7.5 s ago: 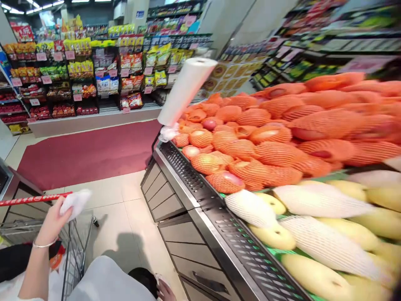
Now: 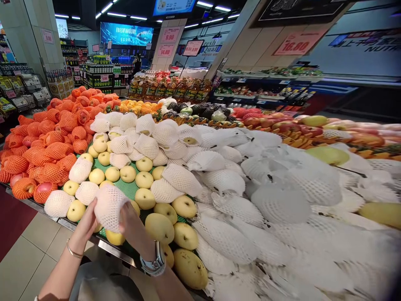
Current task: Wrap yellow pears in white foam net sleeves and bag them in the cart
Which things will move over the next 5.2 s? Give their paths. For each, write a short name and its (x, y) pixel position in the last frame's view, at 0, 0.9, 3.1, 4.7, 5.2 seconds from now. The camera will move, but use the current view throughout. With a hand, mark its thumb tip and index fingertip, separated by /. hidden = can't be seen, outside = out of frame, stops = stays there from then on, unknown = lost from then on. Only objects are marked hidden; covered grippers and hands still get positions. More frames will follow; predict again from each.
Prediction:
yellow pear: (111, 209) (129, 188) hidden (128, 186) (128, 186)
white foam net sleeve: (111, 207) (130, 187) hidden (128, 186) (128, 186)
white foam net sleeve: hidden hidden hidden (90, 238) (76, 208)
left hand: (98, 195)/(104, 192) (124, 185)/(117, 173) unknown

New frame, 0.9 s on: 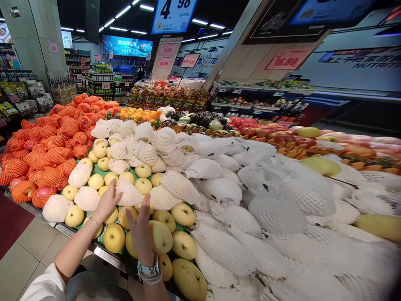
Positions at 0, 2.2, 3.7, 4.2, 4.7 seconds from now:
white foam net sleeve: hidden hidden (88, 243) (75, 212) (91, 212)
right hand: (126, 208)/(142, 194) outside unknown

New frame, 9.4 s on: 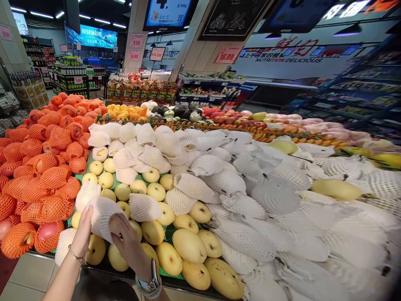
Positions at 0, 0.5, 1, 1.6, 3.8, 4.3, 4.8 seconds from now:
yellow pear: (103, 217) (117, 224) (125, 220) (140, 215) hidden hidden (112, 226)
white foam net sleeve: (105, 217) (122, 224) (128, 219) (140, 215) hidden hidden (112, 226)
left hand: (94, 203)/(99, 200) (103, 218)/(110, 210) (116, 224)/(116, 215) (100, 223)/(103, 222) unknown
right hand: (116, 232)/(107, 216) (115, 233)/(148, 213) (119, 234)/(141, 222) (138, 225)/(150, 205) outside outside outside

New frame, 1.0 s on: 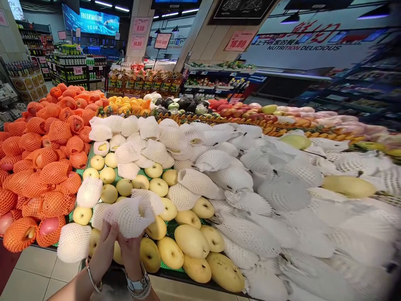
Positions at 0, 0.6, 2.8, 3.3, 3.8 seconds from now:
yellow pear: (127, 217) (143, 212) hidden hidden (115, 224)
white foam net sleeve: (130, 217) (143, 212) hidden hidden (115, 224)
left hand: (118, 221)/(118, 211) (102, 220)/(105, 218) unknown
right hand: (121, 230)/(143, 218) (140, 221)/(153, 202) outside outside outside

